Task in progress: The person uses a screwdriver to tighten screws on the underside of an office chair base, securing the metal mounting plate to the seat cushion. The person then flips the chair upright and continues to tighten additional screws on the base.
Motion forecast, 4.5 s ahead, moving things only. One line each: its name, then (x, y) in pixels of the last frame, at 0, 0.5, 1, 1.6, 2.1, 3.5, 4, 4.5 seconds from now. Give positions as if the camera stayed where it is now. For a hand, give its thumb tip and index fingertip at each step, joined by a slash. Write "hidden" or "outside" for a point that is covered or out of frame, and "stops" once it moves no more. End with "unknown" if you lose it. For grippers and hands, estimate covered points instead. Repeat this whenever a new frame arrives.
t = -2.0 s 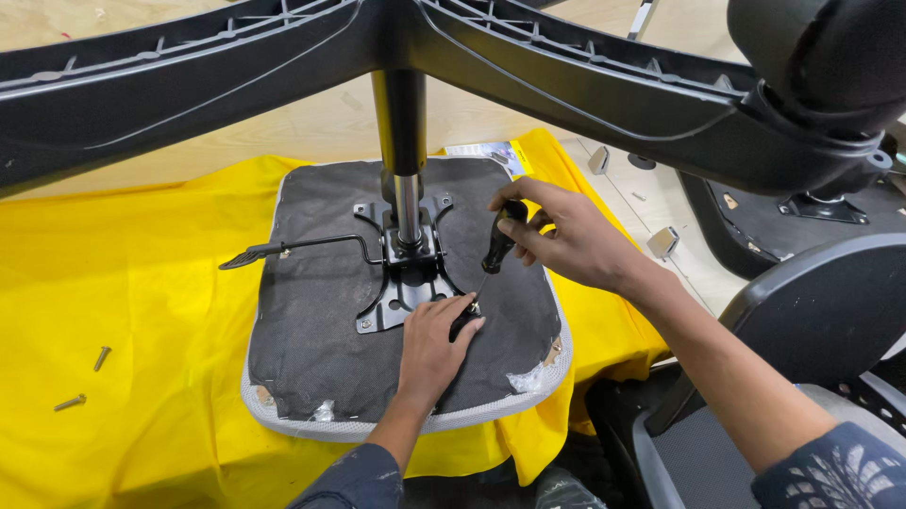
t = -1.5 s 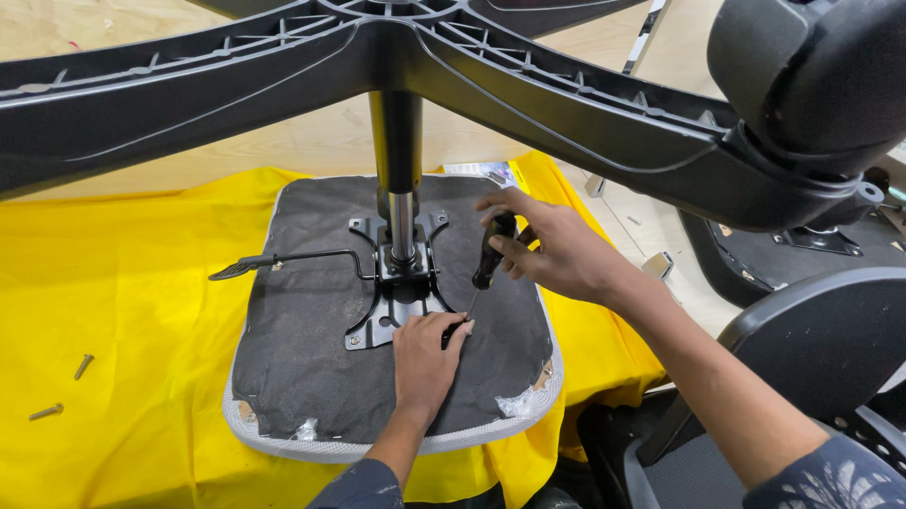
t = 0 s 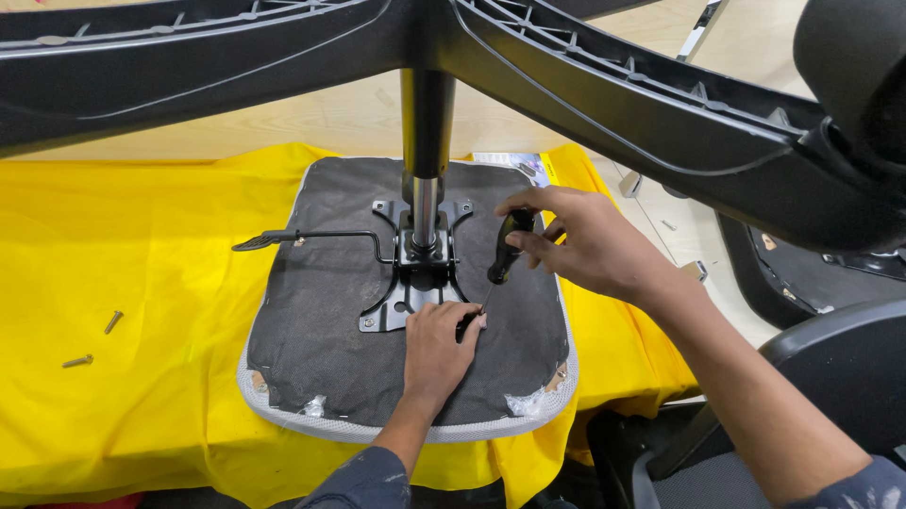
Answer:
right hand: (517, 247)/(505, 214) (515, 244)/(510, 219) (519, 247)/(508, 209) (506, 252)/(496, 216) (495, 247)/(496, 205) (519, 243)/(515, 219) (519, 255)/(513, 221) (522, 256)/(505, 220)

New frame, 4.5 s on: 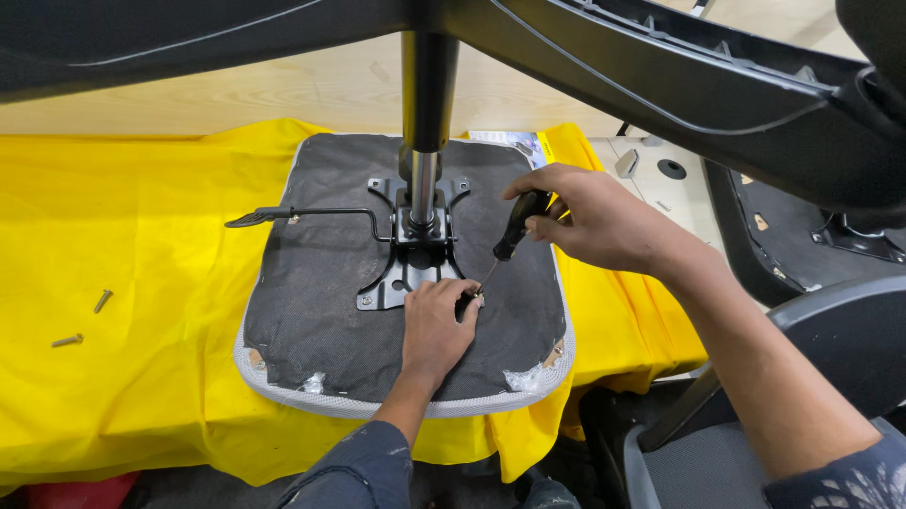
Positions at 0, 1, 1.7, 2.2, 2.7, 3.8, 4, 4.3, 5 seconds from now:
black-handled screwdriver: (514, 233) (507, 230) (503, 233) (505, 243) (496, 251) (487, 235) (491, 232) (496, 224) (507, 235)
left hand: (478, 303)/(475, 291) (478, 302)/(475, 289) (478, 302)/(476, 289) (476, 303)/(474, 291) (471, 308)/(467, 294) (477, 290)/(468, 273) (477, 288)/(468, 272) (482, 286)/(471, 271) (483, 297)/(475, 282)
right hand: (520, 229)/(502, 193) (502, 230)/(489, 194) (524, 232)/(493, 200) (497, 233)/(522, 206) (488, 247)/(494, 218) (482, 229)/(482, 196) (487, 225)/(488, 191) (499, 213)/(495, 202) (497, 237)/(512, 193)

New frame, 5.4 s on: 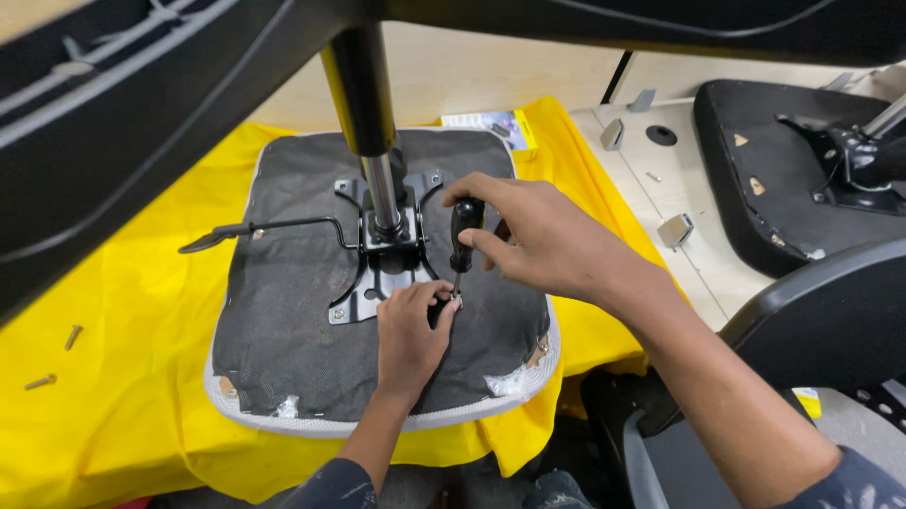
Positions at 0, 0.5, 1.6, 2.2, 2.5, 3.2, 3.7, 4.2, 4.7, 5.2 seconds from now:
right hand: (463, 242)/(451, 199) (460, 239)/(440, 206) (461, 225)/(454, 185) (475, 233)/(450, 191) (463, 222)/(472, 177) (475, 238)/(457, 205) (471, 239)/(465, 208) (471, 244)/(451, 212) (461, 226)/(456, 194) (459, 234)/(475, 192)

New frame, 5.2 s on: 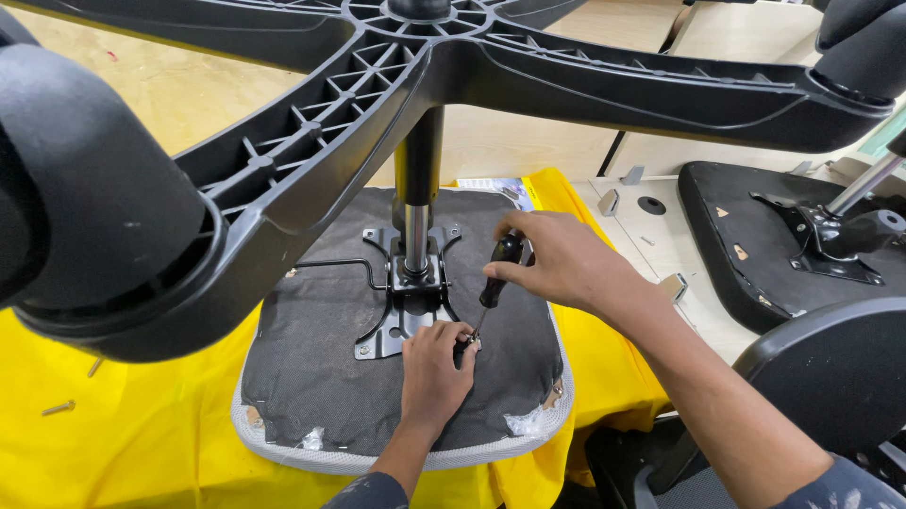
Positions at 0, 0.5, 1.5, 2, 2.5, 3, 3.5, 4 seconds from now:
left hand: (476, 348)/(471, 338) (475, 348)/(470, 338) (462, 361)/(468, 334) (462, 368)/(467, 333) (452, 357)/(450, 326) stops
right hand: (493, 273)/(505, 239) (509, 279)/(496, 248) (489, 285)/(498, 245) (494, 280)/(498, 248) (504, 277)/(521, 254) (501, 288)/(497, 265) (511, 283)/(515, 264) (497, 283)/(511, 247)

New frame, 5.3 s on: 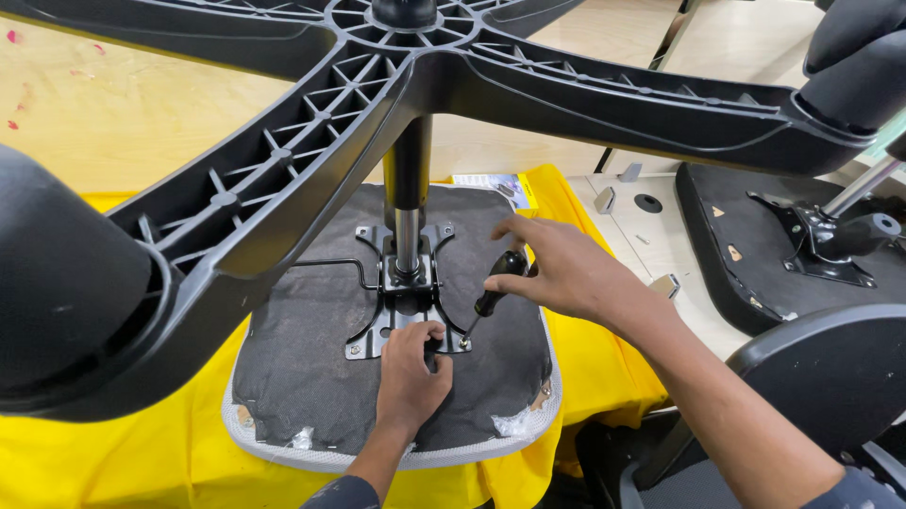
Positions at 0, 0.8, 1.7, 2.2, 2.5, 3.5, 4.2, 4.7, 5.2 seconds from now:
right hand: (495, 286)/(503, 238) (498, 300)/(509, 265) (494, 284)/(501, 254) (497, 286)/(506, 257) (509, 285)/(498, 263) (490, 278)/(480, 256) stops

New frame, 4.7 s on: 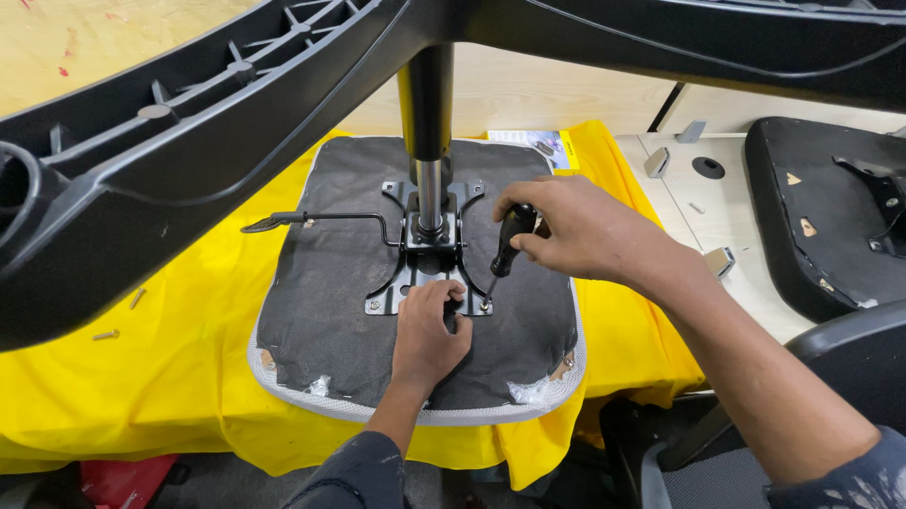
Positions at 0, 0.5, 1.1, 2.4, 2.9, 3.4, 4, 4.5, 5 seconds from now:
right hand: (511, 245)/(501, 215) (526, 245)/(500, 221) (509, 236)/(523, 214) (508, 250)/(511, 216) (499, 256)/(525, 217) (501, 254)/(527, 230) (513, 255)/(513, 231) (521, 260)/(515, 229) (500, 245)/(521, 225)

